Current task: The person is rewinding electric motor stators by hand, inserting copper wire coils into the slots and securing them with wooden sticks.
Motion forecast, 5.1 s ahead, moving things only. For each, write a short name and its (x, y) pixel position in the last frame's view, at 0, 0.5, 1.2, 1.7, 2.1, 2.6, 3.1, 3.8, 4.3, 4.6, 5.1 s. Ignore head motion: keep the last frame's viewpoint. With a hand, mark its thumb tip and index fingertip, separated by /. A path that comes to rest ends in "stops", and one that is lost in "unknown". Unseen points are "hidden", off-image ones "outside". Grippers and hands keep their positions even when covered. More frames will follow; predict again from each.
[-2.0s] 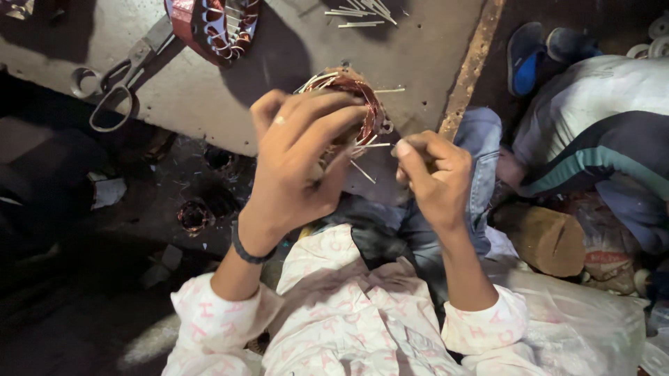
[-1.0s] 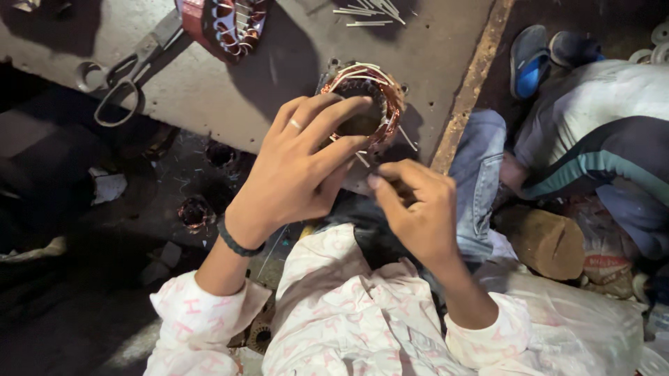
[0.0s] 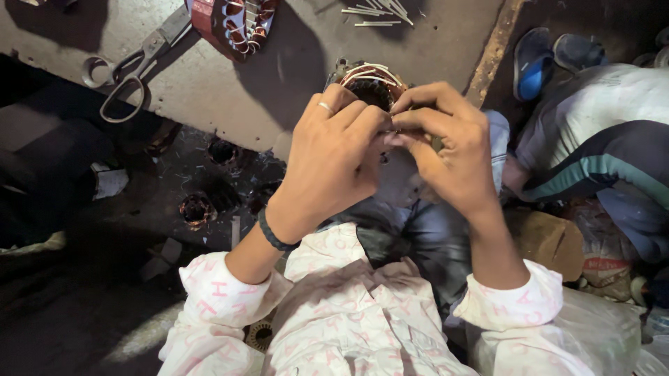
thin white insulating sleeve: hidden hidden hidden hidden outside (549, 157) (520, 160) (488, 166) (420, 156) (382, 150) hidden
left hand: (375, 144)/(379, 128) (368, 149)/(366, 143) (340, 158)/(365, 119) (367, 170)/(375, 161) (396, 155)/(404, 151) (457, 167)/(457, 160) (428, 191)/(436, 175) (438, 176)/(435, 134) (435, 194)/(443, 156) (455, 249)/(460, 231) (357, 149)/(395, 153)
right hand: (407, 137)/(396, 120) (420, 119)/(407, 105) (425, 106)/(426, 92) (405, 28)/(413, 11) (426, 8)/(440, 3) (541, 151)/(538, 153) (514, 151)/(521, 147) (484, 162)/(482, 163) (442, 173)/(438, 163) (388, 158)/(386, 141) (410, 139)/(412, 131)

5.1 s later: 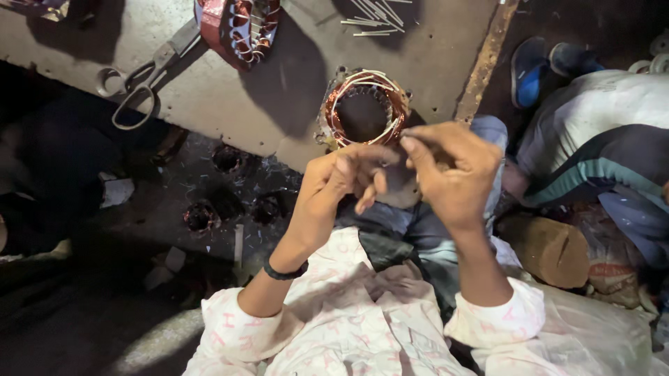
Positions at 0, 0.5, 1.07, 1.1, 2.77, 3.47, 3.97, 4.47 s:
left hand: (354, 161)/(392, 163) (367, 159)/(395, 158) (316, 154)/(331, 121) (311, 155)/(335, 118) unknown
right hand: (407, 150)/(409, 142) (393, 169)/(397, 163) (458, 188)/(452, 184) (461, 188)/(454, 185) (472, 196)/(472, 190) (535, 146)/(611, 115) (502, 122)/(553, 78) (497, 130)/(526, 82)

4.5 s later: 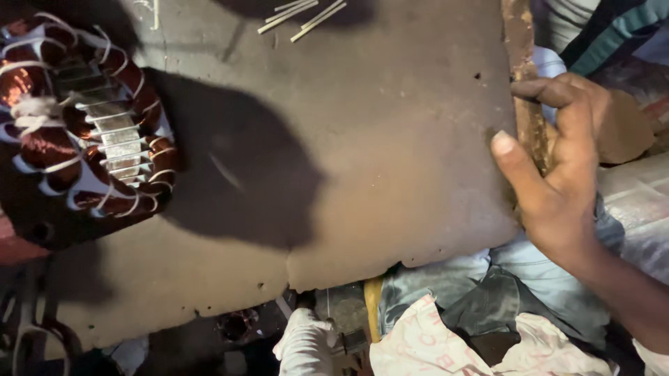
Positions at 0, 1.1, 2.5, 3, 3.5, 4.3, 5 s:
square-framed stator with bare copper coils: hidden (253, 308) (407, 139) stops
left hand: (325, 259)/(320, 257) (252, 344)/(246, 326) (405, 224)/(418, 200) (434, 286)/(436, 283) (413, 236)/(431, 213) (249, 285)/(248, 264) (340, 189)/(294, 108)
right hand: (497, 140)/(525, 89) (455, 169)/(487, 140) (443, 249)/(448, 246) (416, 233)/(418, 212) (432, 316)/(432, 292) (418, 228)/(437, 201) (397, 259)/(415, 227)

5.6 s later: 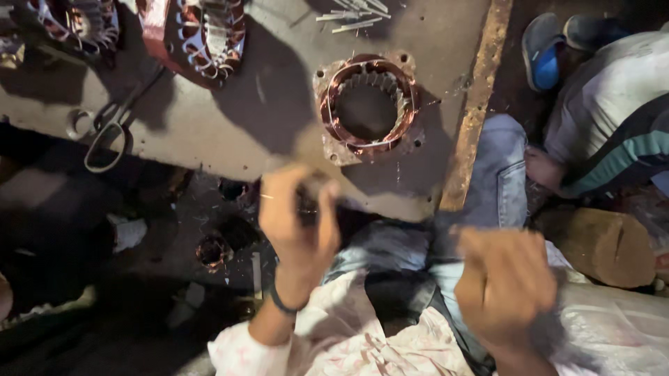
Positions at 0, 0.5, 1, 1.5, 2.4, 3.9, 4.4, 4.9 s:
left hand: (331, 177)/(311, 161) (409, 251)/(404, 250) (392, 209)/(406, 179) (193, 195)/(170, 170) (22, 271)/(1, 274) (414, 359)/(417, 358) (354, 232)/(312, 200) (332, 206)/(237, 128)
right hand: (466, 242)/(460, 231) (404, 213)/(396, 191) (418, 273)/(408, 259) (398, 186)/(416, 137) (422, 186)/(416, 181) (422, 194)/(390, 170) (448, 133)/(432, 103) (402, 261)/(396, 238)

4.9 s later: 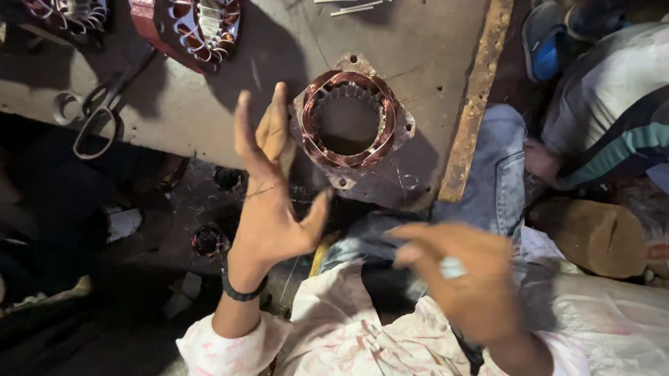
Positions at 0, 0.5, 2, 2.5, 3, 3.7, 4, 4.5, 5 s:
square-framed stator with bare copper coils: (348, 119) (348, 119) (348, 119) (348, 119) (328, 128) (366, 111) (358, 113) stops
left hand: (331, 194)/(237, 110) (350, 184)/(261, 148) (409, 212)/(427, 187) (230, 224)/(234, 166) (282, 200)/(226, 169) (311, 169)/(292, 149) (358, 169)/(359, 150) (36, 167)/(48, 162) (365, 207)/(391, 188)
right hand: (401, 251)/(396, 227) (429, 178)/(434, 167) (456, 281)/(453, 261) (402, 179)/(423, 116) (380, 169)/(385, 130) (382, 166)/(406, 151) (430, 156)/(442, 154) (378, 233)/(429, 184) (453, 249)/(435, 239)

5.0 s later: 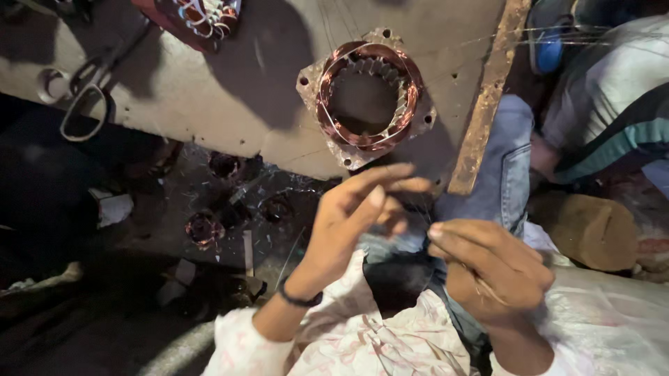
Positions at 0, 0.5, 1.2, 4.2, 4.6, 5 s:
thin white insulating sleeve: hidden hidden hidden hidden (501, 121) (520, 207)
left hand: (373, 195)/(400, 177) (440, 239)/(448, 226) (376, 195)/(405, 166) (393, 180)/(398, 173) (431, 218)/(433, 209) (437, 208)/(443, 200)
right hand: (460, 240)/(443, 229) (413, 188)/(424, 161) (418, 180)/(434, 175) outside (493, 125)/(496, 118) (513, 202)/(523, 200)

